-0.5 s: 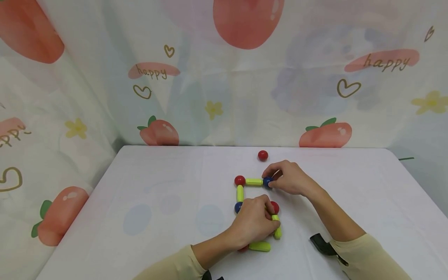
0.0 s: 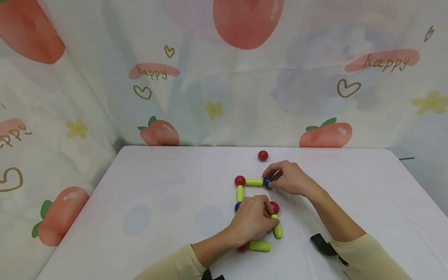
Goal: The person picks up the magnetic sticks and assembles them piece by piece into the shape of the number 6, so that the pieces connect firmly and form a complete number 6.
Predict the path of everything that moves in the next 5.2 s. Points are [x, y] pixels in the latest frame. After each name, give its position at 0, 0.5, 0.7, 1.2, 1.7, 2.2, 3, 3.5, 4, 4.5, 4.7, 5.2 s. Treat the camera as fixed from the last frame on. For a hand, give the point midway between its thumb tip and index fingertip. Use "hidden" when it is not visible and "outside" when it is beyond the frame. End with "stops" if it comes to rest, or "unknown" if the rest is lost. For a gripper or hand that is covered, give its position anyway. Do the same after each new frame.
red magnetic ball: [263, 156] [263, 156] [263, 156] [263, 156] [263, 156] [263, 156] [263, 156] [263, 156] [263, 156] [263, 159] [265, 160] [267, 164]
left hand: [283, 218] [282, 218] [282, 216] [280, 215] [267, 198] [253, 182] stops
right hand: [274, 181] [274, 181] [274, 181] [274, 181] [273, 182] [274, 182] [273, 173] [272, 173] [270, 156] [269, 158] [270, 159] [272, 162]

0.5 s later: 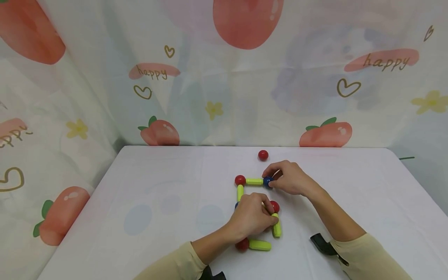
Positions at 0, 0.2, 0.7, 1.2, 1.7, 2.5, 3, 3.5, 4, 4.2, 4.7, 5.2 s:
red magnetic ball: [263, 156] [263, 156] [263, 156] [263, 156] [263, 156] [263, 156] [263, 156] [263, 155] [264, 158] [265, 160] [267, 164] [270, 179]
left hand: [283, 217] [282, 216] [280, 214] [267, 197] [253, 181] stops
right hand: [274, 180] [274, 180] [274, 181] [273, 181] [274, 181] [273, 172] [272, 173] [270, 155] [269, 158] [270, 159] [272, 162] [275, 179]

